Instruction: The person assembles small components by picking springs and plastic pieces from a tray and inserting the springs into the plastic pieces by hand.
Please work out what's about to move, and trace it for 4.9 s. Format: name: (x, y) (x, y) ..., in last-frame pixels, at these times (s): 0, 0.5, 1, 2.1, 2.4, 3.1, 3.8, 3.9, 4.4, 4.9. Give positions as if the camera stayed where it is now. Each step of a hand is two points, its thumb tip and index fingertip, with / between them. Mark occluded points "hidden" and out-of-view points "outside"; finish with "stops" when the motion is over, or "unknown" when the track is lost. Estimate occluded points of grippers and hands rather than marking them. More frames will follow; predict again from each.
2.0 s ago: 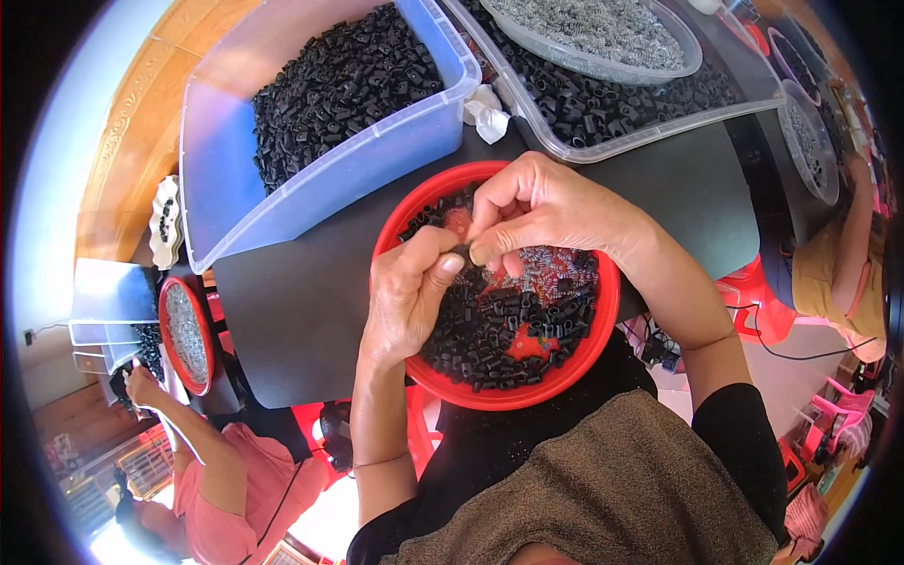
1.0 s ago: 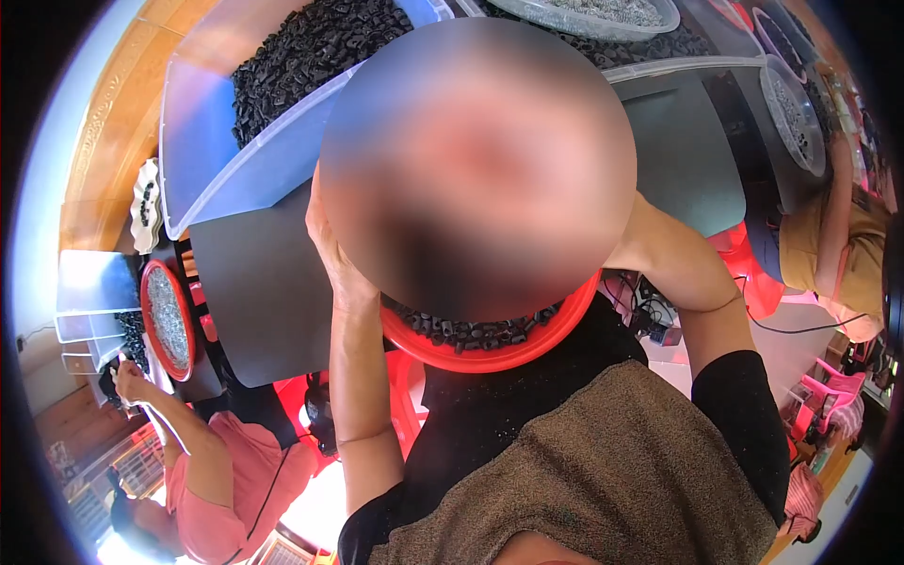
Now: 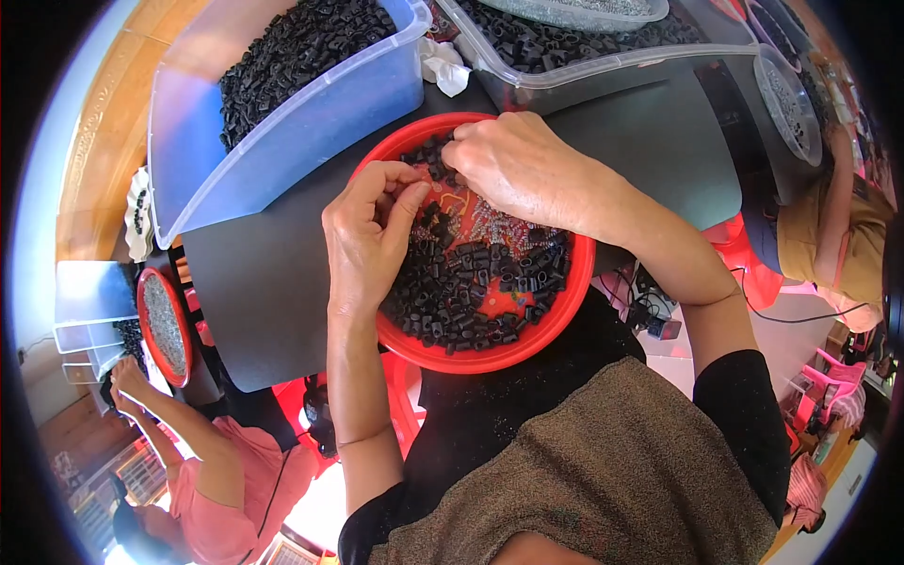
small black plastic piece: hidden (423, 172) (384, 182) (409, 183) (408, 181) (408, 189) (395, 195) (391, 187) (359, 178) (374, 192)
small metal spring: hidden hidden hidden (415, 176) (413, 172) (415, 177) (398, 183) (394, 184) hidden hidden
left hand: (416, 188)/(409, 181) (411, 181)/(405, 164) (371, 177)/(376, 164) (409, 193)/(409, 183) (413, 196)/(410, 179) (402, 194)/(402, 178) (398, 200)/(393, 184) (386, 193)/(379, 176) (353, 184)/(350, 166) (365, 190)/(366, 177)
right hand: (472, 171)/(479, 164) (442, 176)/(451, 164) (466, 202)/(470, 193) (425, 177)/(411, 157) (424, 172)/(406, 153) (431, 180)/(394, 137) (410, 197)/(414, 175) (414, 189)/(419, 169) (460, 214)/(455, 209) (417, 208)/(420, 194)

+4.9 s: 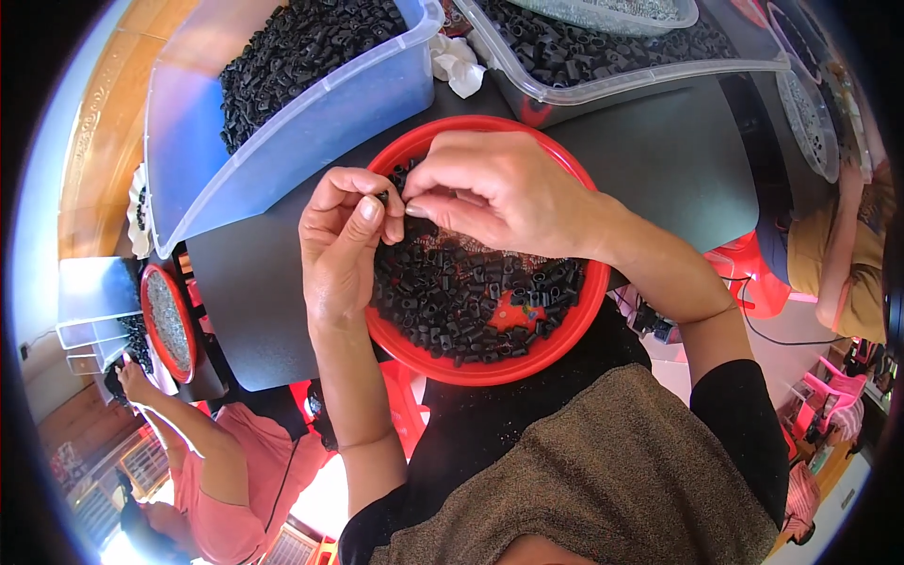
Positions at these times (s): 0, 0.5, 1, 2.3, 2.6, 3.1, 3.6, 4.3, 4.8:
small black plastic piece: (381, 199) hidden hidden (416, 191) (411, 192) (410, 185) (403, 197) (414, 192) (413, 194)
left hand: (372, 198)/(373, 184) (399, 210)/(400, 200) (407, 229)/(414, 213) (410, 200)/(403, 191) (405, 198)/(400, 190) (399, 196)/(396, 184) (400, 200)/(399, 189) (415, 203)/(405, 194) (410, 205)/(400, 193)
right hand: (427, 217)/(431, 201) (419, 229)/(402, 202) (431, 236)/(384, 215) (431, 196)/(423, 177) (431, 199)/(427, 186) (427, 195)/(427, 187) (432, 208)/(412, 188) (434, 197)/(424, 187) (434, 199)/(423, 187)

